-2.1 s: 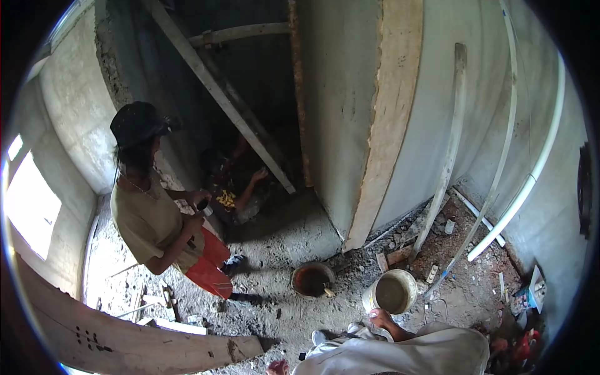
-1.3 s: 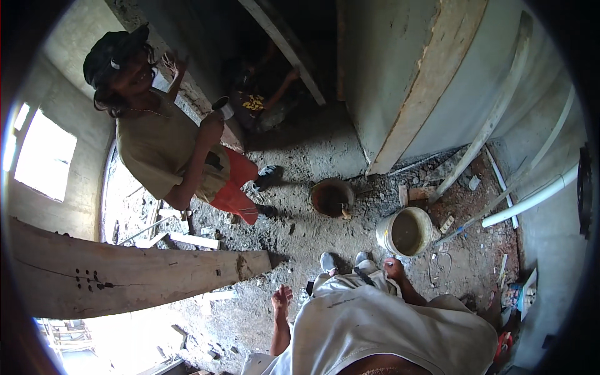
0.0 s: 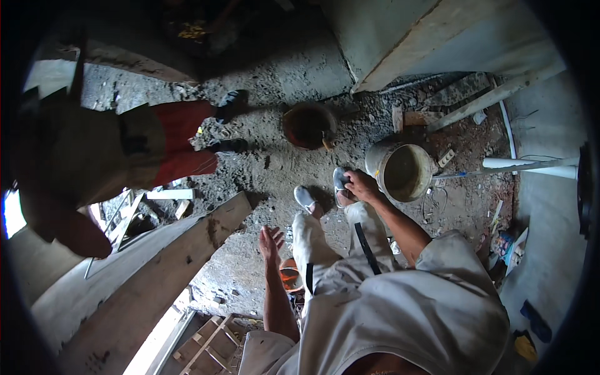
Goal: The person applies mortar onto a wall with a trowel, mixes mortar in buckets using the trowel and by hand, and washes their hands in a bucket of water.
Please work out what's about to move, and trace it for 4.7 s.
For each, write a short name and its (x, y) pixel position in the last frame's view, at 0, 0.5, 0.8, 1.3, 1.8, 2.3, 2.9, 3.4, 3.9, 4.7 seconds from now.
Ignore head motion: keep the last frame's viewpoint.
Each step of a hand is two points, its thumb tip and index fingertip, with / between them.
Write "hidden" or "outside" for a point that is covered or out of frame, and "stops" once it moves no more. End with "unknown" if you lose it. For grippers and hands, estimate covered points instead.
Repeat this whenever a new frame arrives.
orange mortar-caked bucket with yellow handle: (309, 126) (309, 126) (311, 126) (300, 146) (297, 144) stops
trowel with wooden handle: (325, 140) (325, 140) (327, 137) (316, 138) (311, 152) (296, 148) (311, 130) (304, 130) (300, 155) (314, 150)
left hand: (262, 225)/(266, 224) (265, 135)/(266, 139) (278, 123)/(283, 128) (283, 130)/(285, 137) (272, 136)/(279, 140) (268, 134)/(275, 142) (275, 128)/(279, 136) (274, 131)/(279, 136) (270, 134)/(278, 142) (271, 131)/(277, 136)
right hand: (345, 184)/(344, 173) (325, 157)/(325, 142) (329, 148)/(327, 140) (322, 142)/(322, 137) (315, 158)/(312, 154) (302, 149)/(301, 150) (320, 135)/(315, 129) (317, 137)/(307, 129) (300, 160)/(303, 161) (325, 155)/(322, 151)

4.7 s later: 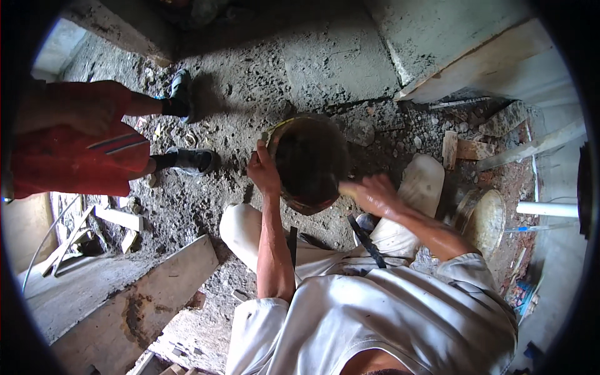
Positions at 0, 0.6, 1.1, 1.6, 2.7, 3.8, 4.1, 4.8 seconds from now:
trowel with wooden handle: (336, 184) (315, 146) (312, 150) (315, 147) (310, 184) (317, 181) stops
right hand: (356, 195)/(349, 188) (336, 168)/(325, 155) (325, 164)/(315, 154) (330, 159)/(324, 153) (316, 176)/(313, 187) (331, 198)/(327, 179) (507, 190)/(502, 180) (496, 212)/(492, 207)

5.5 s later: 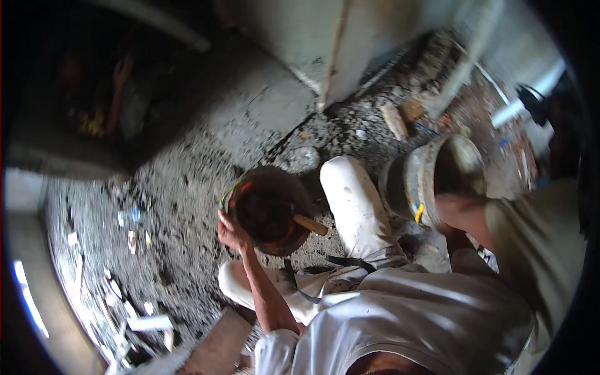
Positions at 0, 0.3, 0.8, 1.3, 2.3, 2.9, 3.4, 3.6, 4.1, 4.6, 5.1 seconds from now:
orange mortar-caked bucket with yellow handle: (268, 210) (269, 206) (261, 213) (265, 201) (79, 223) (50, 309) (43, 309) hidden hidden hidden hidden
trowel with wooden handle: (295, 218) (295, 218) (295, 218) (300, 221) (97, 178) (50, 291) (66, 307) (57, 285) (30, 209) (172, 236) (264, 276)
left hand: (220, 210)/(231, 211) (217, 203)/(228, 207) (210, 210)/(223, 217) (228, 195)/(219, 204) (69, 216)/(83, 216) (46, 306)/(52, 305) unknown
right hand: (456, 172)/(453, 168) (439, 188)/(432, 186) (484, 181)/(480, 175) (452, 183)/(457, 176) (74, 136)/(80, 128) (27, 245)/(30, 243) unknown

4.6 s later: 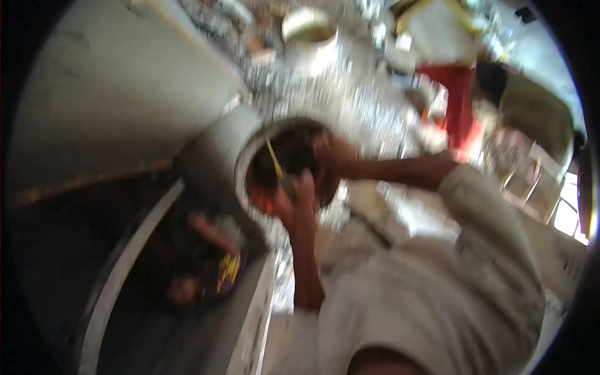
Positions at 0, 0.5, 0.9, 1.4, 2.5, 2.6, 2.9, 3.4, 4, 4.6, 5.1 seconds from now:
orange mortar-caked bucket with yellow handle: (289, 169) (350, 83) (359, 70) (297, 100) (284, 193) (285, 196) (291, 206) (287, 233) (300, 286) (299, 273) (301, 180)
trowel with wooden handle: (315, 150) (340, 122) (371, 76) (374, 135) (360, 313) (360, 315) (379, 306) (408, 279) (409, 304) (326, 272) (323, 185)
left hand: (303, 175)/(300, 187) (365, 74)/(357, 78) (347, 49)/(339, 57) (294, 63)/(292, 74) (259, 169)/(258, 176) (264, 169)/(265, 175) (277, 196)/(276, 198) (270, 230)/(274, 232) (278, 283)/(280, 289) (294, 275)/(293, 280) (278, 181)/(280, 194)
right hand: (313, 154)/(317, 144) (342, 136)/(341, 136) (375, 104)/(381, 96) (362, 166)/(369, 162) (349, 314)/(346, 316) (349, 315)/(346, 317) (367, 308)/(364, 311) (397, 289)/(396, 289) (402, 310)/(403, 309) (342, 280)/(337, 272) (348, 156)/(338, 143)

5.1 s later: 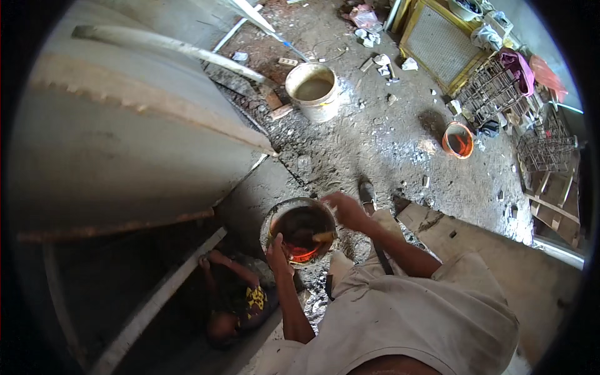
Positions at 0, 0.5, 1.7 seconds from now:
orange mortar-caked bucket with yellow handle: (299, 232) (286, 150) (289, 139)
trowel with wooden handle: (313, 237) (296, 142) (296, 135)
left hand: (275, 235)/(276, 245) (277, 145)/(278, 151) (293, 133)/(301, 133)
right hand: (333, 211)/(323, 200) (354, 90)/(349, 91) (294, 98)/(297, 105)

